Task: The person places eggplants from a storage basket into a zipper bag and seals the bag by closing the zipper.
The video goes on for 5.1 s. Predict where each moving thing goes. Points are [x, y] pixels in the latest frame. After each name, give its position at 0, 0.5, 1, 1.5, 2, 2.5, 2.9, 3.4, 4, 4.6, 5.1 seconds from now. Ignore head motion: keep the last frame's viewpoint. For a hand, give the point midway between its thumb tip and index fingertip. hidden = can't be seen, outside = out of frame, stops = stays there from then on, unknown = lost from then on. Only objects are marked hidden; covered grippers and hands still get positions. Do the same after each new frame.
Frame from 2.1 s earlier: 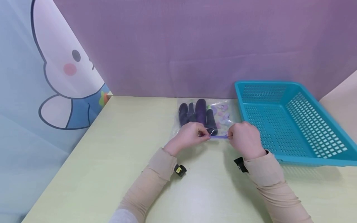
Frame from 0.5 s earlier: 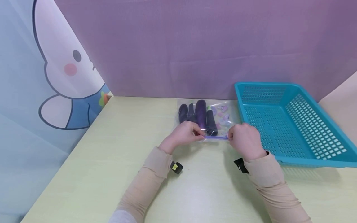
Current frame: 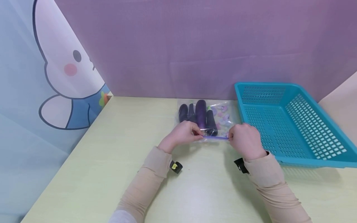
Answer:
left hand: [202, 138] [200, 138] [199, 138] [197, 138] [195, 138] [195, 139] [194, 140] [192, 140] [190, 140] [187, 139] [184, 140]

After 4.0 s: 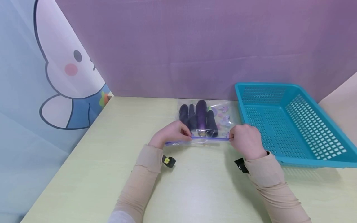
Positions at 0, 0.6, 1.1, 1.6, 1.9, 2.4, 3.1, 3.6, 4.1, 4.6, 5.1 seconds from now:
left hand: [190, 140] [188, 139] [184, 140] [181, 140] [180, 139] [178, 136] [177, 134] [176, 134] [175, 133] [173, 133] [172, 133]

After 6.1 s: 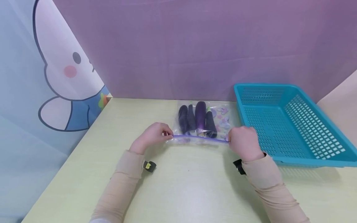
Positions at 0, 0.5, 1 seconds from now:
left hand: [171, 137] [173, 146] [175, 153]
right hand: [235, 141] [231, 148] [228, 151]

